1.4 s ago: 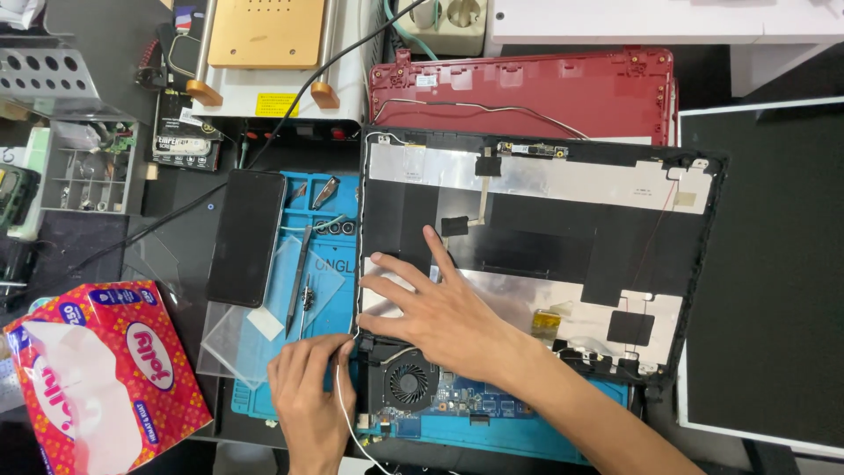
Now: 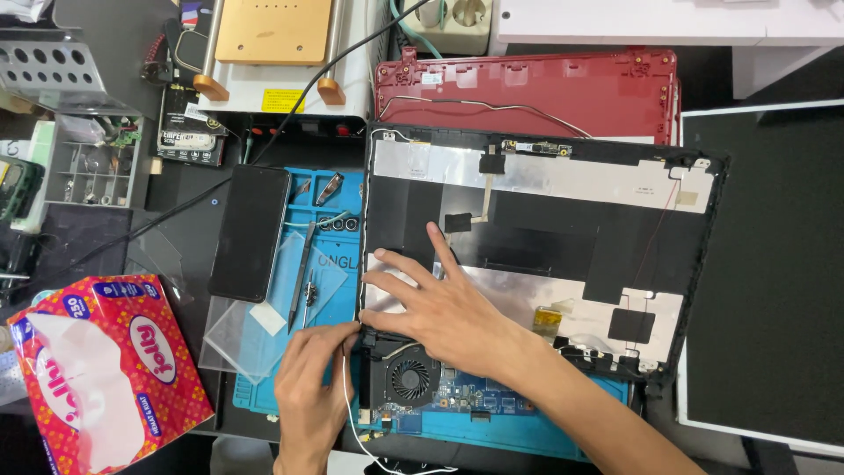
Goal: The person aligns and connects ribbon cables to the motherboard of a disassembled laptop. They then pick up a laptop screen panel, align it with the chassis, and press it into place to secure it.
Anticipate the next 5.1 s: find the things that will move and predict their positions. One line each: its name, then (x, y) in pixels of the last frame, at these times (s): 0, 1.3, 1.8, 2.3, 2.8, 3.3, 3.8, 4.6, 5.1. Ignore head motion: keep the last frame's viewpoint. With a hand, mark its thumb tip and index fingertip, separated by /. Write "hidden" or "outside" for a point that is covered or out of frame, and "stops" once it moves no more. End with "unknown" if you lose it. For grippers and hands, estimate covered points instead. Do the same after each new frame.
black laptop lid with foil lining: (541, 251) (540, 256) (540, 254) (531, 252) (526, 248) (514, 258) (531, 253) (538, 269) (528, 266)
laptop screen panel: (798, 270) (798, 270) (798, 270) (798, 270) (798, 270) (798, 270) (798, 270) (782, 288) (785, 300)
thin white antenna wire: (348, 402) (374, 430) stops
left hand: (346, 345)/(350, 324) (333, 354)/(345, 326) (336, 343)/(341, 320) (372, 330)/(362, 301) (368, 324)/(356, 297) (381, 324)/(362, 293) (408, 321)/(388, 289) (782, 369)/(787, 322) (776, 358)/(778, 314)
right hand: (426, 327)/(368, 316) (484, 322)/(474, 288) (642, 296)/(696, 235) (671, 304)/(728, 248) (718, 288)/(764, 229) outside outside outside outside

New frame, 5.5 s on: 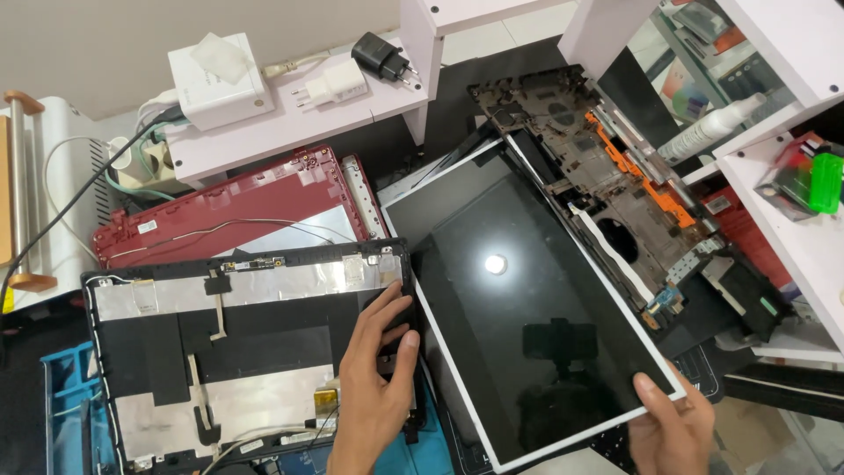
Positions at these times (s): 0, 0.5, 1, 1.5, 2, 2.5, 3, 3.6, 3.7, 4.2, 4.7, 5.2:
laptop screen panel: (524, 301) (565, 338) (543, 322) (516, 305) (513, 302) (480, 317) (422, 369) outside outside (239, 394) (229, 352) (228, 335)
left hand: (411, 334)/(406, 298) (409, 327)/(406, 295) (409, 329)/(406, 298) (404, 331)/(401, 300) (394, 327)/(391, 294) (351, 324)/(369, 297) (168, 420)/(204, 386) outside outside (28, 474)/(38, 452) (22, 403)/(39, 387) (6, 399)/(29, 380)
right hand: (645, 380)/(644, 351) (707, 396)/(694, 387) (675, 377)/(661, 358) (645, 372)/(629, 351) (646, 374)/(624, 358) (618, 370)/(607, 341) (598, 340)/(590, 327) (463, 392)/(455, 380) (445, 401)/(436, 384) (381, 379)/(388, 349) (380, 351)/(381, 321) (377, 348)/(380, 321)

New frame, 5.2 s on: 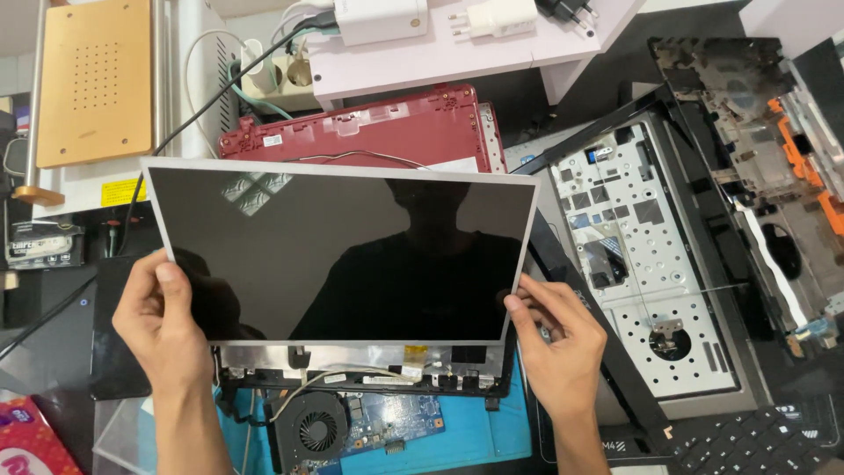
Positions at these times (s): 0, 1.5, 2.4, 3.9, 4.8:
laptop screen panel: (347, 253) (348, 258) (346, 282) (353, 286) (352, 278)
left hand: (169, 263)/(184, 251) (155, 271)/(174, 264) (155, 294)/(178, 288) (199, 281)/(196, 275) (202, 271)/(202, 265)
right hand: (511, 300)/(519, 273) (508, 299)/(514, 275) (490, 322)/(498, 292) (500, 306)/(523, 266) (512, 308)/(515, 268)

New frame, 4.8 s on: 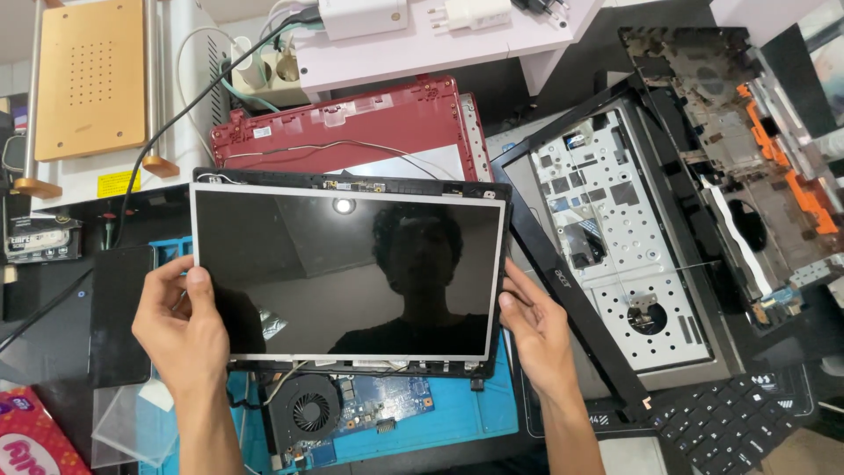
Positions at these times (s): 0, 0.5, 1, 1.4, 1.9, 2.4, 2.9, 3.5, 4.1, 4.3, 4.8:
black laptop lid with foil lining: (351, 273) (348, 271) (355, 273) (362, 280) (359, 279) (360, 275) (363, 278) (368, 281) (367, 282) (370, 278) (370, 275)
laptop screen panel: (346, 273) (345, 273) (355, 275) (360, 279) (358, 278) (359, 275) (360, 276) (365, 276) stops
grey display cable with black end: (283, 379) (283, 379) (283, 379) (283, 379) (283, 379) (283, 379) (283, 379) (288, 381) (289, 405) (284, 403) (293, 396)
left hand: (200, 269)/(199, 263) (195, 267)/(194, 258) (207, 269)/(195, 259) (213, 273)/(191, 257) (214, 272)/(199, 272) (211, 270)/(204, 276) (206, 274)/(201, 277) (269, 409)/(256, 394) (268, 448)/(248, 441) (242, 467)/(216, 459) outside
right hand: (501, 299)/(503, 260) (496, 304)/(502, 264) (487, 308)/(502, 262) (483, 312)/(498, 261) (481, 308)/(493, 262) (482, 305)/(489, 273) (489, 296)/(491, 275) (498, 285)/(496, 264) (497, 282)/(496, 259) stops

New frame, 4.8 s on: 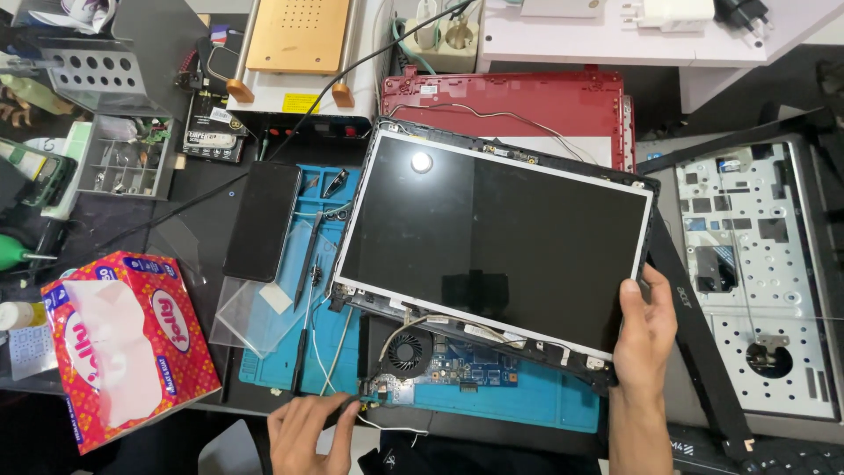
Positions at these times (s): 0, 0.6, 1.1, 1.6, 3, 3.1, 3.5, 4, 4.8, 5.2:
grey display cable with black end: (393, 336) (389, 330) (400, 328) (400, 328) (400, 328) (400, 328) (415, 324) stops
left hand: (352, 406)/(344, 400) (339, 409)/(322, 387) (497, 387)/(490, 339) (523, 395)/(517, 344) (488, 387)/(480, 349) (455, 371)/(441, 339) (410, 337)/(406, 321) (399, 340)/(412, 312) (411, 347)/(427, 316) (448, 362)/(443, 325)
right hand: (627, 285)/(629, 265) (630, 288)/(631, 266) (633, 287)/(630, 267) (641, 286)/(624, 269) (637, 287)/(615, 276) (635, 286)/(614, 276) (633, 286)/(613, 273) (626, 286)/(610, 278) stops

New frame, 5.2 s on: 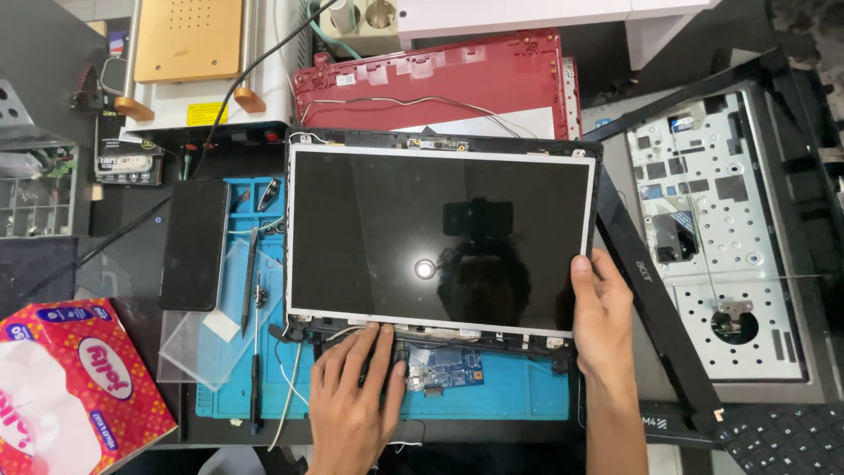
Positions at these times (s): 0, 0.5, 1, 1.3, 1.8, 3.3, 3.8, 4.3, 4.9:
left hand: (400, 364)/(389, 328) (418, 376)/(407, 336) (417, 374)/(406, 336) (419, 372)/(409, 332) (424, 369)/(412, 332) (435, 376)/(425, 333) (445, 380)/(433, 337) (458, 350)/(450, 333) (455, 353)/(457, 337)
right hand: (579, 259)/(562, 253) (577, 260)/(561, 252) (577, 260)/(559, 253) (575, 260)/(559, 252) (575, 260)/(557, 252) (573, 259)/(558, 251) (570, 259)/(554, 252) (574, 260)/(557, 252) (565, 273)/(555, 251)

